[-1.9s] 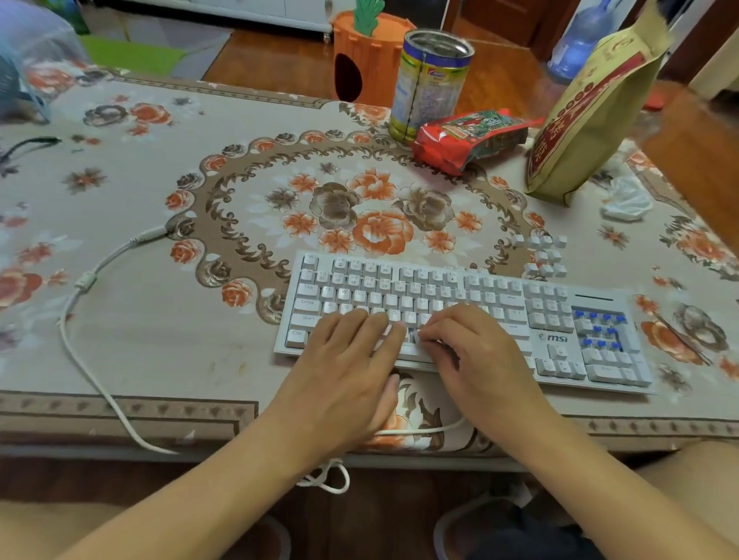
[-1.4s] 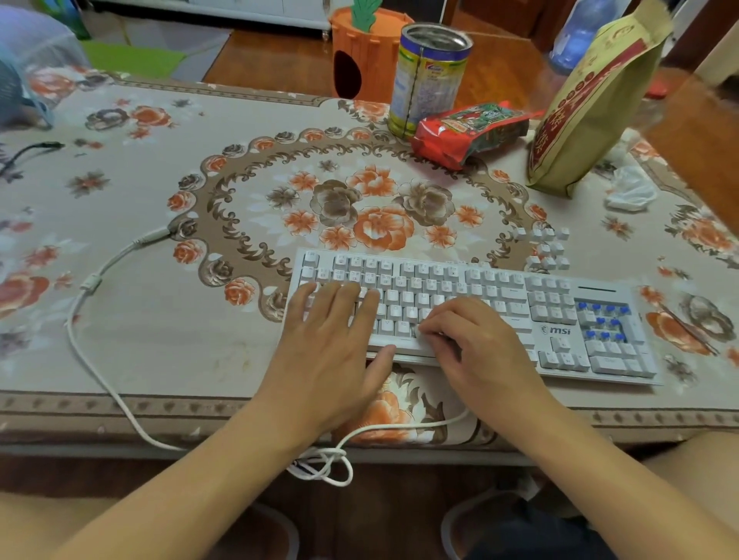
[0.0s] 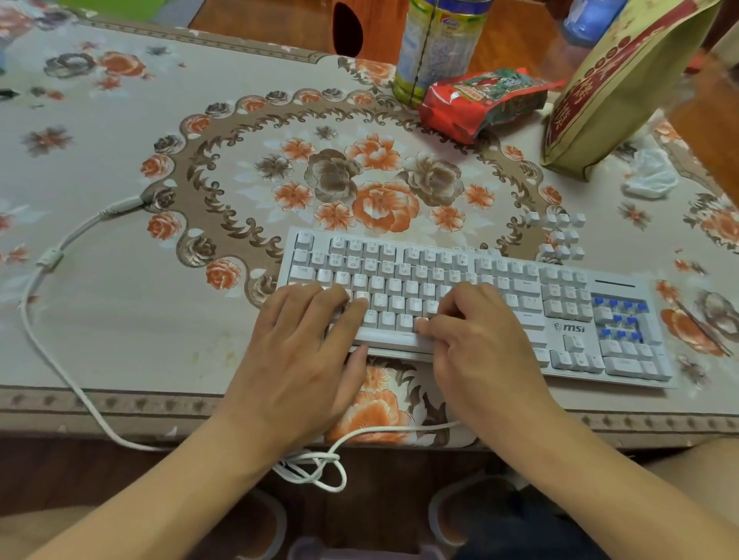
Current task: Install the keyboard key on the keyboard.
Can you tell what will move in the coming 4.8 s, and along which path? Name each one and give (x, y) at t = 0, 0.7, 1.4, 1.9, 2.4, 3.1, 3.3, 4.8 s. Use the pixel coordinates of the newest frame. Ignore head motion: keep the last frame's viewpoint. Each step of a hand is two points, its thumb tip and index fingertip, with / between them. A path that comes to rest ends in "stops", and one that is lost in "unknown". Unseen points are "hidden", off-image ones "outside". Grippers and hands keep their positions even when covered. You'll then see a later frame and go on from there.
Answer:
white MSI keyboard: (473, 308) (473, 308) (483, 322) (483, 334) stops
white keycap: (420, 324) (434, 350) stops
white keycap: hidden hidden (453, 243) (455, 219) (463, 347) (454, 350) stops
left hand: (354, 341)/(347, 298) (360, 346)/(353, 297) (335, 321)/(326, 282) (381, 381)/(354, 316) (379, 395)/(360, 312) stops
right hand: (441, 333)/(423, 340) (467, 224)/(449, 220) (467, 252)/(454, 247) (455, 223)/(453, 217) (464, 358)/(469, 352) (462, 360)/(460, 352) (469, 377)/(458, 355) (480, 367)/(452, 366)

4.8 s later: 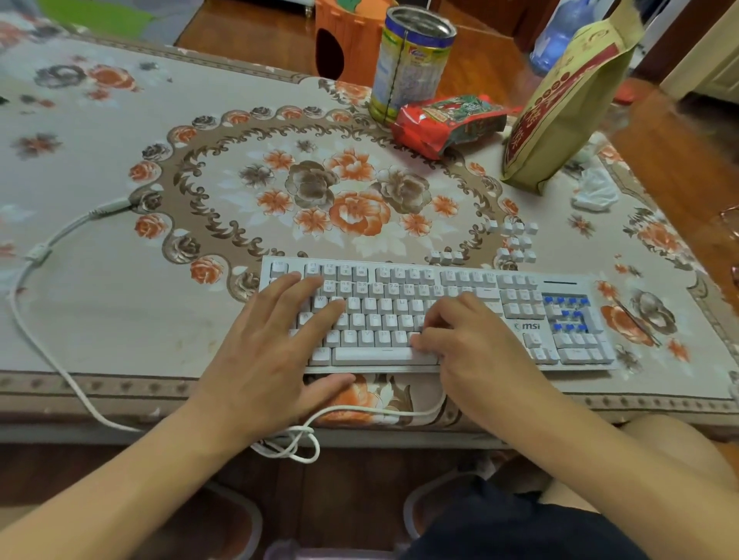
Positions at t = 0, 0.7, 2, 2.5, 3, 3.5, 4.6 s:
white keycap: (435, 256) (431, 255) (432, 337) stops
white keycap: (447, 256) (447, 256) (447, 256) (447, 256) (447, 256) (447, 256) (445, 325)
right hand: (442, 353)/(417, 352) (430, 257)/(425, 248) (449, 350)/(438, 333) (449, 346)/(435, 344) (462, 345)/(434, 343) (448, 252)/(437, 242) (444, 335)/(437, 320)

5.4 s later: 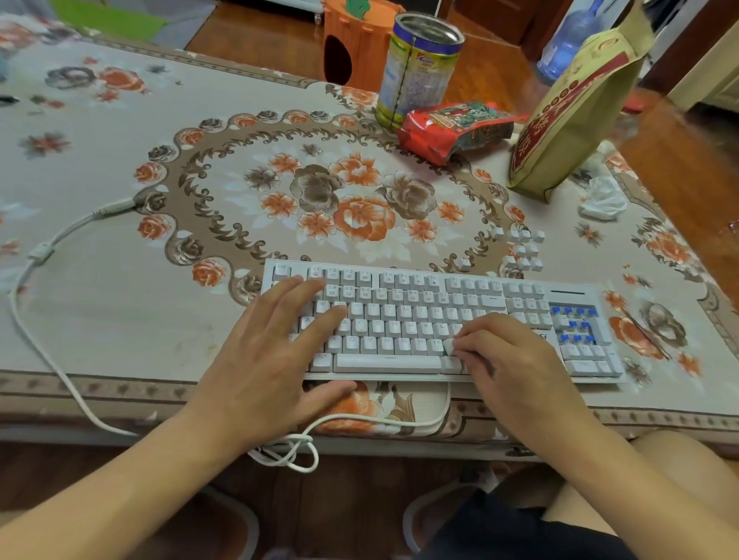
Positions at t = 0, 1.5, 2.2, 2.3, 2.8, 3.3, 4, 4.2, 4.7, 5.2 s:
white keycap: (465, 263) (465, 263) (452, 248) (450, 244) (472, 350) (467, 346) (466, 346) (467, 347) (461, 340) (461, 340)
left hand: (350, 384)/(334, 312) (349, 385)/(334, 315) (349, 384)/(336, 314) (349, 384)/(334, 314) (349, 384)/(334, 315) (349, 384)/(334, 314) (350, 385)/(335, 313) (351, 384)/(334, 314) (351, 400)/(350, 296) (425, 340)/(417, 267)
right hand: (462, 354)/(458, 348) (461, 325)/(465, 354) (452, 248)/(445, 245) (448, 249)/(439, 244) (475, 363)/(473, 354) (469, 352)/(468, 347) (471, 354)/(465, 353) (468, 353)/(465, 360) (581, 291)/(576, 277) (539, 238)/(529, 225)

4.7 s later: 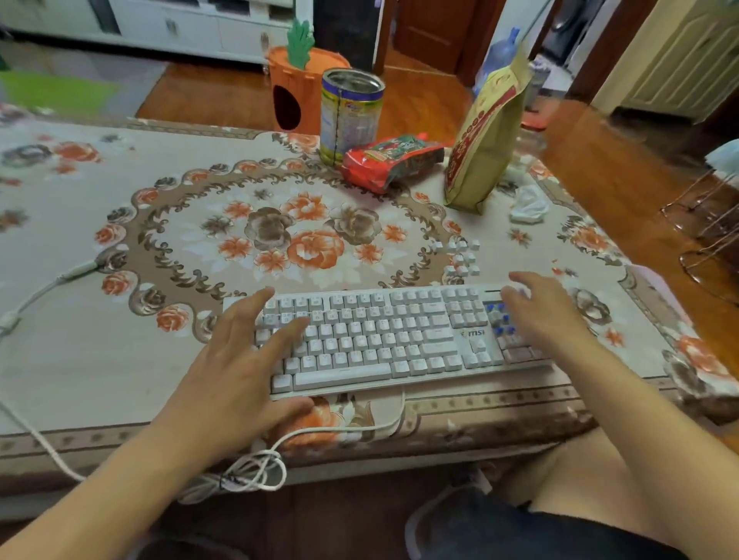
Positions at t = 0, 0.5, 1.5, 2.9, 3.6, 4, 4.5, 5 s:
white MSI keyboard: (393, 337) (375, 327) (367, 335) stops
white keycap: (438, 245) (438, 245) (520, 293) (483, 307) stops
white keycap: (451, 245) (451, 245) (451, 245) (451, 245) (451, 245) (446, 243) (476, 262) (509, 304)
left hand: (313, 412)/(303, 319) (367, 347)/(359, 286) (397, 381)/(381, 310) (397, 379)/(380, 310) (390, 386)/(383, 306) (388, 384)/(377, 306) (391, 383)/(391, 289) (392, 378)/(390, 290)
right hand: (505, 287)/(503, 276) (469, 246)/(460, 236) (521, 303)/(521, 286) (507, 315)/(482, 313) (500, 247)/(481, 246) (456, 244)/(442, 244) (482, 267)/(472, 261) (511, 311)/(509, 300)

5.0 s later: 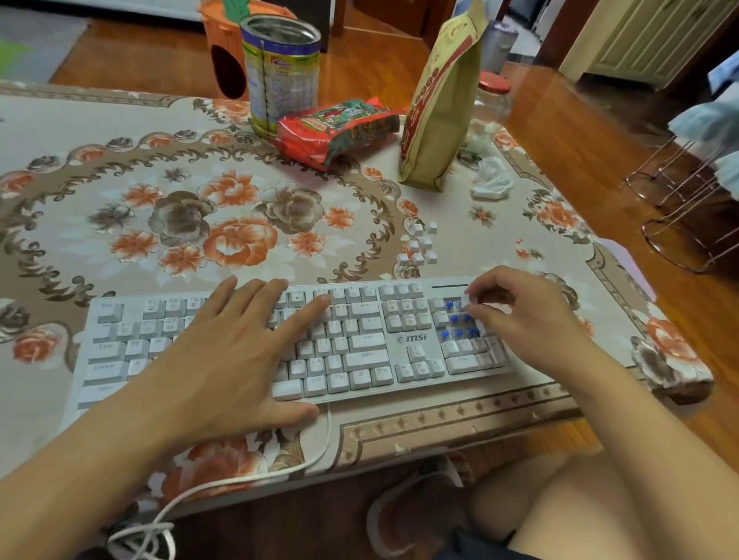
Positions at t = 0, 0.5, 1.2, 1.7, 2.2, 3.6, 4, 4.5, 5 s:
white keycap: (465, 301) (450, 300) stops
white keycap: (403, 259) (403, 259) (403, 259) (403, 259) (412, 253) (456, 322) (445, 331) stops
right hand: (469, 308)/(466, 296) (456, 305)/(451, 303) (444, 304)/(440, 273) (445, 310)/(443, 291) (415, 249)/(411, 243) (459, 329)/(453, 316) (451, 336)/(441, 325) (457, 338)/(449, 337) (472, 334)/(447, 339)

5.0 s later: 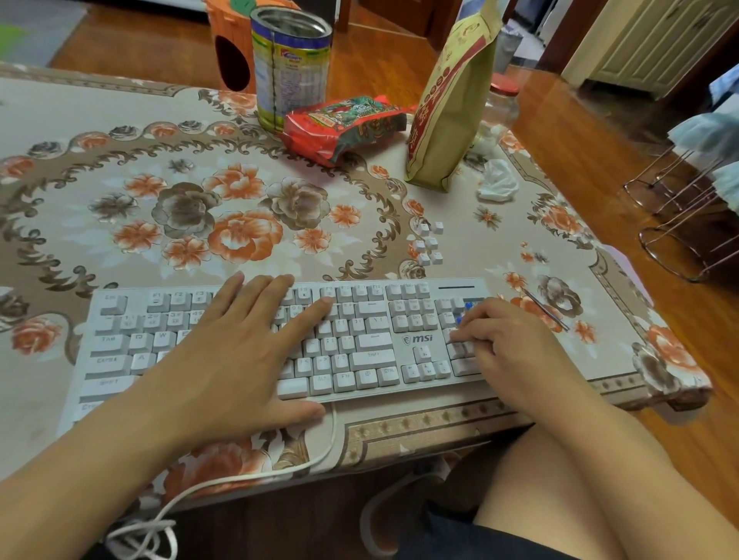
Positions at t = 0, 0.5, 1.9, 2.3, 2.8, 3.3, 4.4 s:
white keycap: (424, 259) (424, 259) (500, 304) (473, 327) (474, 328) (466, 332) (464, 335)
right hand: (478, 336)/(452, 341) (470, 346)/(454, 344) (505, 306)/(497, 293) (476, 337)/(468, 320) (478, 335)/(469, 303) (471, 338)/(470, 332) (478, 339)/(464, 332)

